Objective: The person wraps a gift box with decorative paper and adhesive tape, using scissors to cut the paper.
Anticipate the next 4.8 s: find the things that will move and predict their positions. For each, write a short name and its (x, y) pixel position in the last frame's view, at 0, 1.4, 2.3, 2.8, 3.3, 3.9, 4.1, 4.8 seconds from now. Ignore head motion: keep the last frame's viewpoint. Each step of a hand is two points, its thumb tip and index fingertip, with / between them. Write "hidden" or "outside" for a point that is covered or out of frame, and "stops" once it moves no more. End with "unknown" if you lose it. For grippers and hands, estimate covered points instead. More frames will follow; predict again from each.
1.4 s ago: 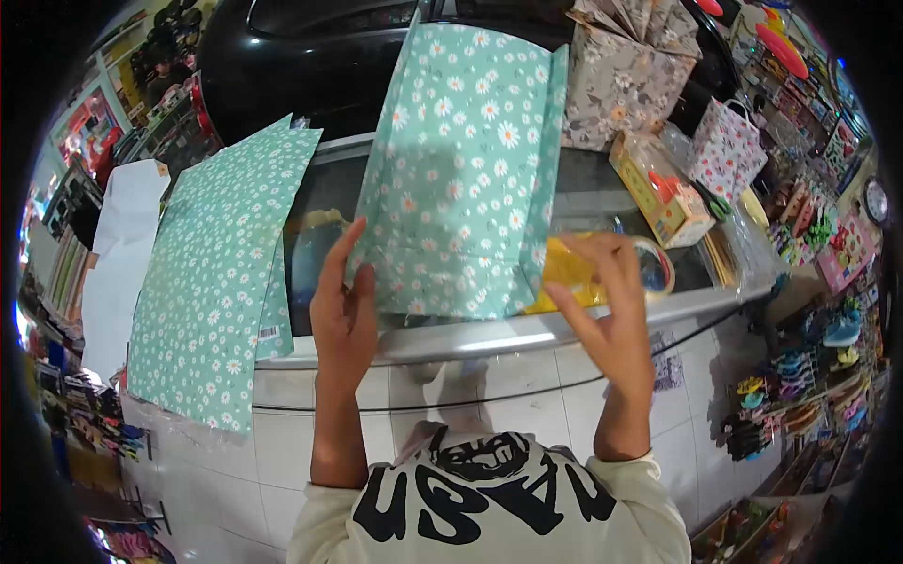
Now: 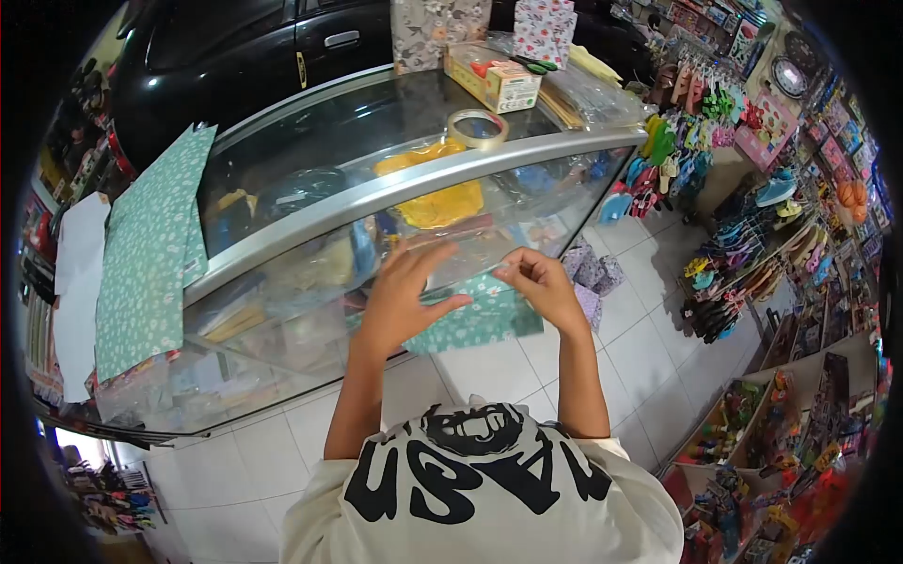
mint green daisy-print paper bag: (477, 310) (507, 323) (492, 309) (500, 310) (498, 302) (491, 304) (493, 297) (499, 318)
left hand: (460, 291)/(447, 264) (497, 302)/(485, 300) (483, 300)/(466, 293) (452, 323)/(442, 315) (430, 322)/(373, 291) (424, 321)/(390, 286) (409, 328)/(389, 288) (416, 314)/(407, 270)
right hand: (497, 270)/(499, 274) (537, 300)/(542, 295) (516, 304)/(518, 285) (543, 300)/(544, 286) (548, 282)/(538, 251) (547, 293)/(537, 255) (553, 283)/(546, 247) (504, 312)/(489, 304)

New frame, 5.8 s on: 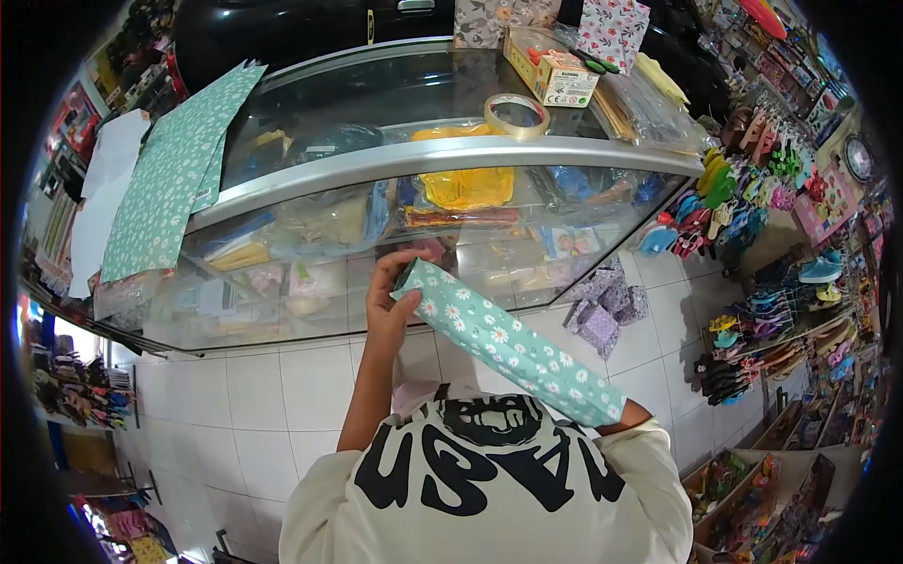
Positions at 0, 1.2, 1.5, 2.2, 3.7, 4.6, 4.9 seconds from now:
mint green daisy-print paper bag: (508, 344) (514, 366) (514, 371) (519, 364) (529, 360) (530, 308) (525, 308)
left hand: (412, 291)/(414, 253) (443, 311)/(446, 281) (460, 319)/(455, 282) (449, 301)/(458, 277) (463, 314)/(471, 302) (472, 314)/(469, 291) (473, 329)/(472, 308)
right hand: (482, 331)/(475, 315) (508, 364)/(499, 350) (557, 393)/(548, 380) (577, 404)/(567, 391) (510, 350)/(504, 336) (535, 325)/(542, 294) (512, 319)/(507, 295)

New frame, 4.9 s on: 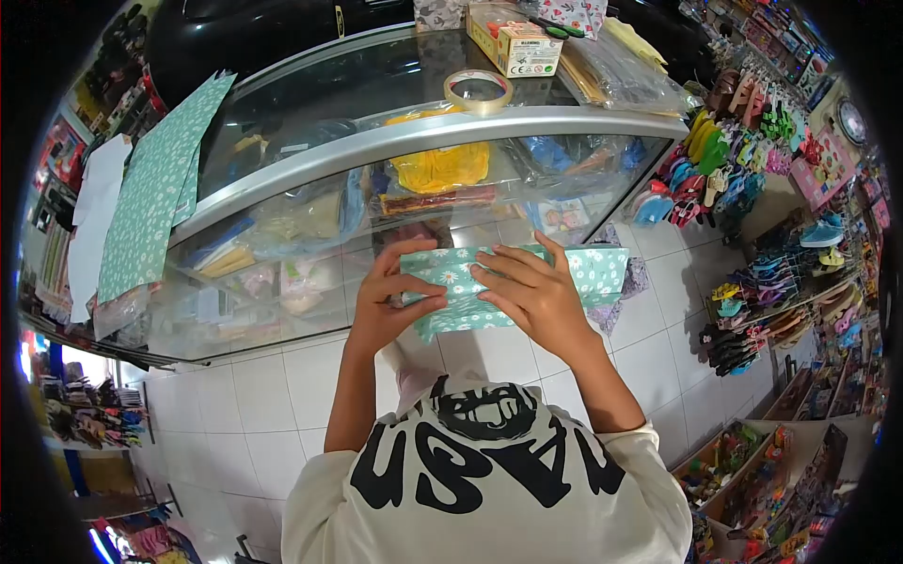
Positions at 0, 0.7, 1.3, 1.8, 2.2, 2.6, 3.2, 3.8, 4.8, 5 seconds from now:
mint green daisy-print paper bag: (497, 286) (495, 299) (473, 300) (455, 294) (420, 257) (415, 257) (453, 337) (482, 336) (462, 311) (449, 303)
left hand: (445, 312)/(440, 291) (445, 304)/(453, 295) (437, 304)/(441, 292) (435, 286)/(439, 268) (407, 252)/(414, 234) (417, 252)/(426, 235) (448, 311)/(456, 298) (449, 360)/(456, 328) (438, 320)/(448, 288) (428, 321)/(428, 295)
right hand: (484, 299)/(475, 274) (474, 308)/(467, 285) (468, 300)/(464, 282) (463, 279)/(458, 259) (443, 244)/(438, 222) (448, 248)/(446, 228) (517, 305)/(510, 287) (541, 349)/(538, 326) (494, 310)/(494, 295) (515, 298)/(515, 289)

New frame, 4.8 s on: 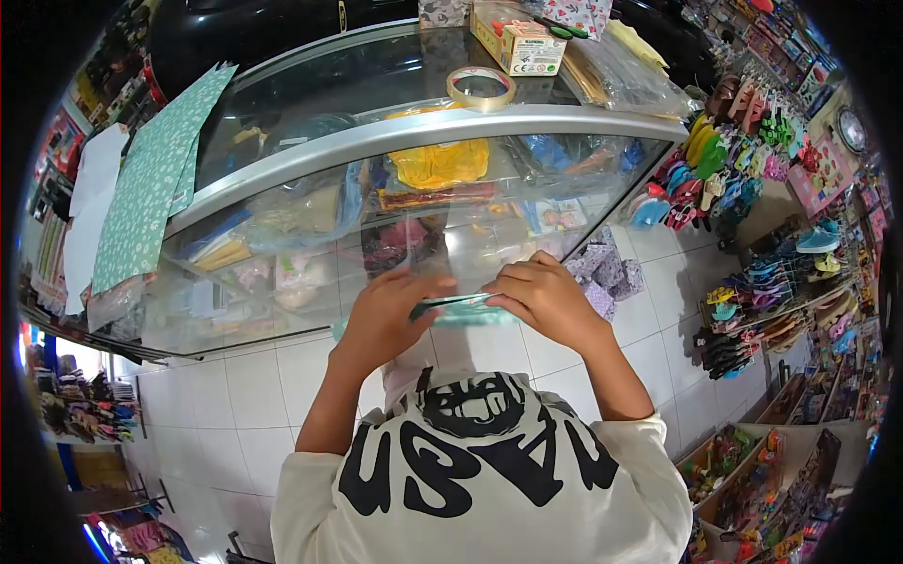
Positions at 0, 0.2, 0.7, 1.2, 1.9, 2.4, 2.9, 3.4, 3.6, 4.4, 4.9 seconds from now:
mint green daisy-print paper bag: (460, 307) (447, 299) (435, 298) (453, 300) (454, 299) (450, 318) (446, 321) (448, 321) (451, 323) (442, 319) (444, 303)
left hand: (436, 316)/(446, 283) (425, 316)/(426, 291) (408, 309)/(401, 286) (392, 312)/(393, 295) (397, 343)/(391, 312) (404, 355)/(384, 330) (390, 392)/(396, 354) (390, 388)/(400, 357) (389, 387)/(398, 359) (403, 339)/(386, 262) (417, 339)/(356, 244)
right hand: (493, 306)/(493, 292) (514, 295)/(514, 286) (501, 292)/(499, 279) (489, 298)/(476, 280) (487, 306)/(479, 277) (443, 330)/(436, 305) (447, 331)/(435, 305) (452, 333)/(440, 307) (452, 333)/(440, 307) (445, 325)/(426, 292) (449, 319)/(433, 285)

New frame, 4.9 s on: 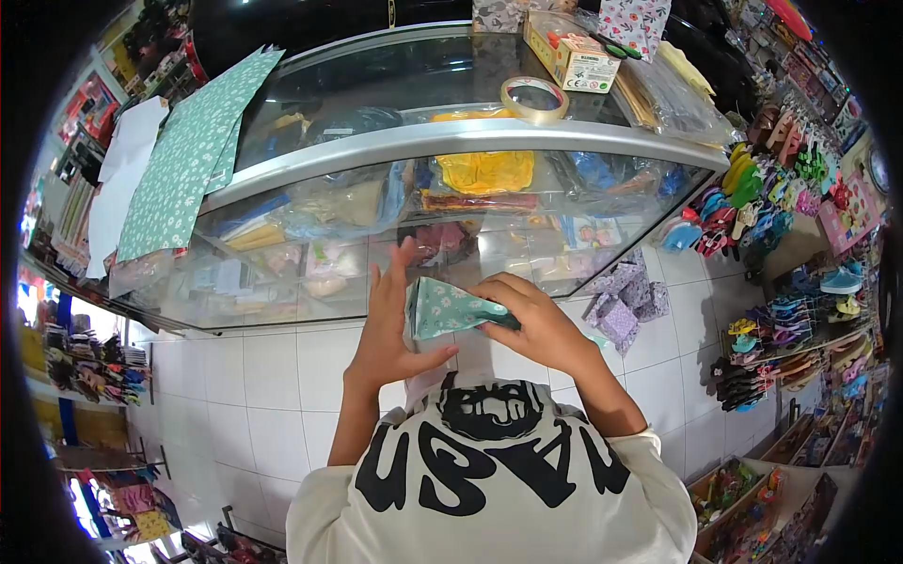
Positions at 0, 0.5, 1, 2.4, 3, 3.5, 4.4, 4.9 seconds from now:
mint green daisy-print paper bag: (483, 312) (505, 311) (496, 306) (490, 267) (515, 259) (543, 244) (472, 290) (424, 328)
left hand: (452, 344)/(401, 244) (427, 289)/(427, 255) (453, 324)/(459, 286) (438, 263)/(437, 256) (448, 276)/(452, 248) (476, 234)/(477, 235) (415, 235)/(387, 206) (346, 310)/(370, 305)
right hand: (485, 327)/(474, 292) (493, 328)/(481, 293) (499, 321)/(483, 291) (532, 277)/(540, 262) (570, 224)/(578, 228) (610, 306)/(662, 261) (555, 332)/(565, 326) (517, 310)/(527, 298)

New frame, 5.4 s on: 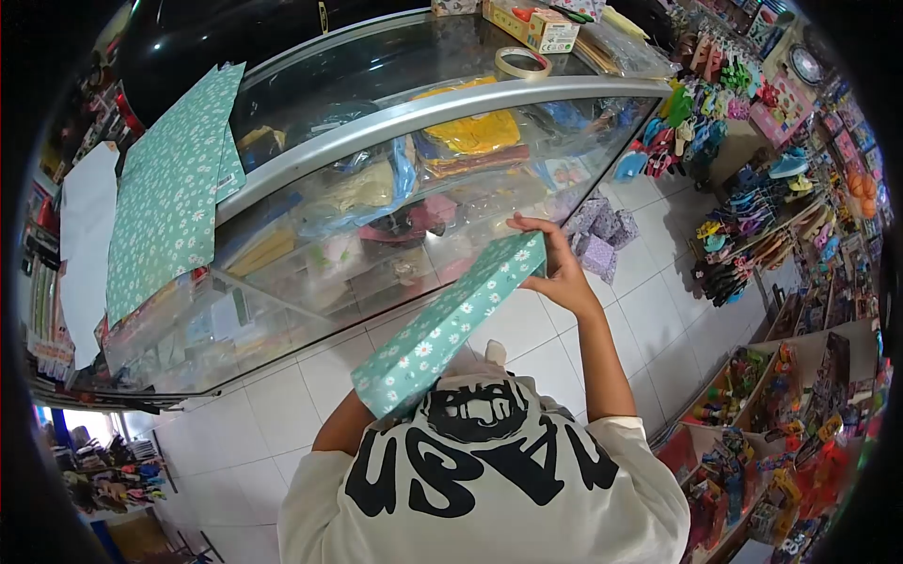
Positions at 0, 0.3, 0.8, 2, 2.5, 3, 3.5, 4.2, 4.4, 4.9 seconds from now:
mint green daisy-print paper bag: (449, 321) (431, 340) (434, 337) (483, 291) (481, 289) (486, 284) (492, 259) (531, 236) (537, 224) (532, 224)
right hand: (509, 291)/(520, 218) (503, 314)/(488, 228) (517, 321)/(479, 229) (535, 271)/(508, 192) (531, 267)/(504, 190) (530, 232)/(512, 189) (549, 191)/(525, 170) (541, 208)/(534, 183) (542, 212)/(545, 194) (536, 224)/(537, 205)

